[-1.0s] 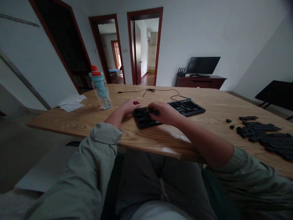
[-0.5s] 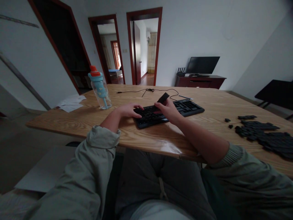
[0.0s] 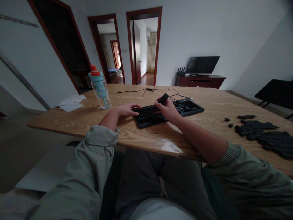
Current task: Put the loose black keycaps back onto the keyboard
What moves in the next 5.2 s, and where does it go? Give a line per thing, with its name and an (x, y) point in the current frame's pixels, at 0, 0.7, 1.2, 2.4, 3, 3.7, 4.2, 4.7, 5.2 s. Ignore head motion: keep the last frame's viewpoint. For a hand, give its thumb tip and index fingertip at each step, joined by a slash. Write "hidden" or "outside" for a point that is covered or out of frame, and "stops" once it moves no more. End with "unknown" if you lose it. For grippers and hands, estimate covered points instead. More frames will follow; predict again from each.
slim black handheld tool: (161, 101) (152, 103) (152, 103) (150, 104) (150, 111) (146, 103) (138, 100) (146, 96) (153, 111)
left hand: (138, 116)/(141, 111) (137, 117)/(137, 116) (135, 116)/(138, 116) (137, 115)/(139, 116) (138, 117)/(141, 119) (138, 116)/(136, 111) (137, 115)/(137, 114) stops
right hand: (154, 103)/(158, 101) (146, 102)/(150, 101) (145, 104)/(149, 102) (143, 105)/(145, 105) (145, 115)/(146, 113) (138, 101)/(141, 106) (131, 100)/(135, 105) (139, 95)/(140, 102) (144, 116)/(142, 113)

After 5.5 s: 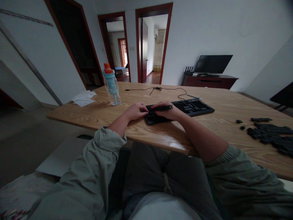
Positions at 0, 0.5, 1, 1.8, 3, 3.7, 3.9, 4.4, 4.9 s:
slim black handheld tool: (162, 108) (161, 108) (162, 107) (162, 107) (163, 105) (159, 114) (160, 113) (159, 104) (160, 102)
right hand: (156, 113)/(151, 110) (154, 112)/(151, 109) (153, 105)/(150, 109) (154, 101)/(152, 109) (156, 99)/(153, 109) (153, 113)/(153, 115) (153, 112)/(152, 115) (151, 106)/(153, 110) (150, 104)/(151, 108)

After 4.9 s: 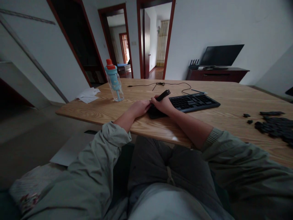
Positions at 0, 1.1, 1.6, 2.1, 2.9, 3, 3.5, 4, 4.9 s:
black keyboard: (183, 104) (182, 102) (191, 106) (197, 107) stops
slim black handheld tool: (162, 97) (224, 87) hidden hidden (232, 92) stops
left hand: (150, 106)/(152, 106) (149, 100)/(149, 98) (155, 100)/(154, 98) (152, 105)/(151, 104) (152, 105)/(153, 105) (152, 105)/(153, 105) (148, 106)/(154, 107) (149, 106)/(154, 104) (150, 106)/(153, 104)
right hand: (152, 98)/(153, 103) (214, 93)/(215, 96) unknown

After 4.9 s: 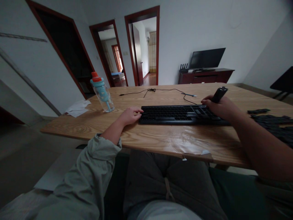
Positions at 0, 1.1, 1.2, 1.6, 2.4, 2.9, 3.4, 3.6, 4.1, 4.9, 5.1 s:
slim black handheld tool: (217, 97) (217, 97) (221, 97) (219, 96) (185, 97) (180, 102) stops
black keycap: hidden hidden hidden hidden hidden hidden hidden outside (291, 127) (192, 114) (190, 115)
left hand: (141, 115)/(144, 112) (143, 119)/(148, 114) (139, 114)/(144, 107) (141, 118)/(144, 113) (146, 120)/(147, 116) (144, 178)/(154, 175) (146, 178)/(146, 166) stops
right hand: (203, 101)/(202, 103) (204, 101)/(202, 103) (205, 100)/(203, 102) (205, 101)/(203, 102) (184, 100)/(184, 97) (232, 94)/(228, 92) outside outside (287, 130)/(292, 129) (193, 116)/(190, 115) (192, 118)/(188, 117)

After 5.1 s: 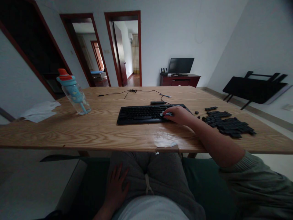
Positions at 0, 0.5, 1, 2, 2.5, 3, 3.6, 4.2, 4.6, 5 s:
left hand: (125, 182)/(127, 169) (125, 181)/(127, 169) (125, 181)/(127, 169) (126, 181)/(128, 168) (125, 182)/(128, 169) (161, 119)/(163, 117) (159, 122)/(164, 119) (160, 121)/(163, 116) (159, 122)/(164, 116) (158, 116)/(162, 105)
right hand: (165, 117)/(163, 116) (166, 118)/(162, 117) (165, 118)/(162, 118) (165, 120)/(161, 117) (166, 119)/(161, 112) (169, 116)/(164, 113) (166, 121)/(161, 118) (168, 118)/(164, 116) (171, 126)/(166, 125) (254, 134)/(246, 131)

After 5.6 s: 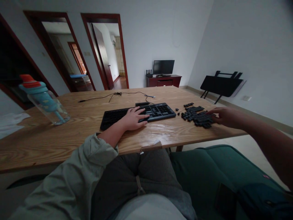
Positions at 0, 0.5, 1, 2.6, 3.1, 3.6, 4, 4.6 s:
black keycap: hidden hidden (207, 116) (184, 107) (146, 107) (147, 99) (148, 106) (147, 106)
left hand: (147, 123)/(149, 116) (147, 122)/(148, 116) (143, 115)/(145, 110) (132, 105)/(133, 101) (143, 111)/(144, 106) (148, 102)/(149, 100) (146, 109)/(148, 108) (145, 108)/(148, 108)

